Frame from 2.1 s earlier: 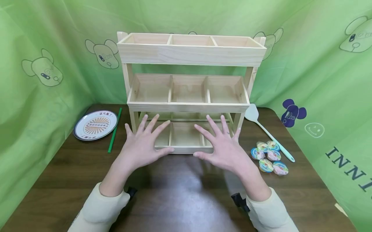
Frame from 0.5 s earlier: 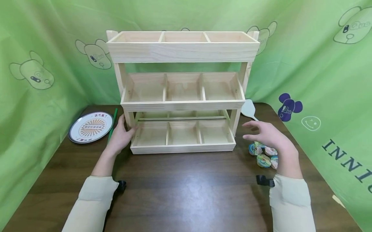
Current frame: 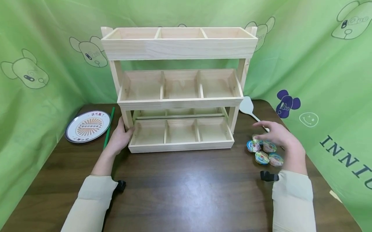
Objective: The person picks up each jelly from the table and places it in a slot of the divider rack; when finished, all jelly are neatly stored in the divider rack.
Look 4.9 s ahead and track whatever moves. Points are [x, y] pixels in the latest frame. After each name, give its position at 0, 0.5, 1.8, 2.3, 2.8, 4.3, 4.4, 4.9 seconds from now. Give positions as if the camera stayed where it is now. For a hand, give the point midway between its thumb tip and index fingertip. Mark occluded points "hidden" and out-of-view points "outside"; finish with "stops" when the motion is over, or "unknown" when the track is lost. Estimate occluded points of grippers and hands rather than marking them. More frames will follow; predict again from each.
yellow jelly cup: hidden [268, 136] [267, 134] [268, 129] [259, 129] [204, 127] [200, 127] [187, 126]
right hand: [258, 132] [269, 134] [271, 134] [269, 130] [262, 130] [207, 128] [203, 128] [189, 127]

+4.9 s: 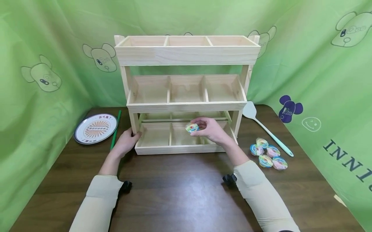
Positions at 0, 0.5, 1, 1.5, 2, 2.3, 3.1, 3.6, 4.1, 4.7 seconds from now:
yellow jelly cup: [192, 128] [180, 127] [171, 127] [162, 127] [156, 129] [152, 130] [148, 131] stops
right hand: [193, 129] [180, 129] [171, 127] [163, 127] [155, 130] [152, 131] [148, 133] [147, 133] [151, 132] [173, 124]

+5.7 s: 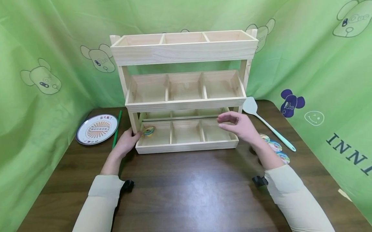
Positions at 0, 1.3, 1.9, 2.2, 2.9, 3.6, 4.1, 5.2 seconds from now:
yellow jelly cup: [264, 139] [264, 139] [263, 138] [262, 136] [263, 134] [258, 130] [247, 133] [211, 135]
right hand: [222, 122] [266, 132] [266, 139] [266, 136] [265, 134] [260, 131] [249, 133] [212, 138]

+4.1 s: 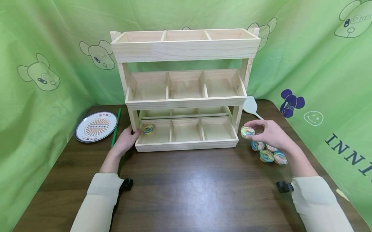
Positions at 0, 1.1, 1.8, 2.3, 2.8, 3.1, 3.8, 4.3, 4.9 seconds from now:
yellow jelly cup: [248, 132] [211, 134] [193, 134] [183, 133] [174, 133] [170, 133] [163, 133] [160, 135] [156, 136]
right hand: [249, 132] [212, 137] [194, 135] [184, 135] [174, 133] [170, 133] [163, 133] [160, 135] [156, 137]

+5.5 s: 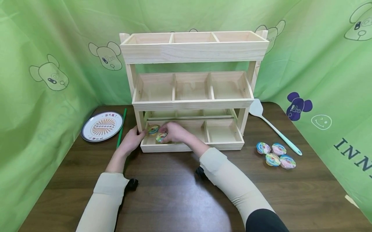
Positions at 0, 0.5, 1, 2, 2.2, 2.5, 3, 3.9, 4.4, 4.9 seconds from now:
pink jelly cup with blue lid: [263, 148] [263, 148] [263, 148] [263, 148] [263, 148] [263, 148] [263, 148] [263, 148] [257, 149] [255, 148]
right hand: [161, 139] [162, 139] [163, 136] [204, 132] [214, 133] [229, 136] [254, 140] [264, 146] [257, 147] [257, 151]

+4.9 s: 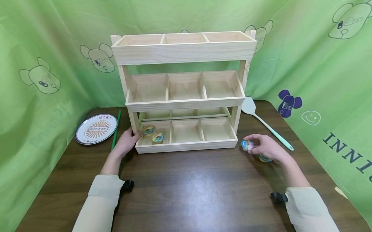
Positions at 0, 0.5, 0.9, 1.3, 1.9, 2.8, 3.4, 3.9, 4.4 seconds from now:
pink jelly cup with blue lid: [248, 145] [247, 145] [248, 141] [248, 138] [239, 134] [214, 127] [197, 126] [188, 128] [183, 129]
right hand: [250, 147] [249, 146] [250, 143] [250, 139] [242, 135] [216, 129] [198, 127] [189, 129] [184, 130]

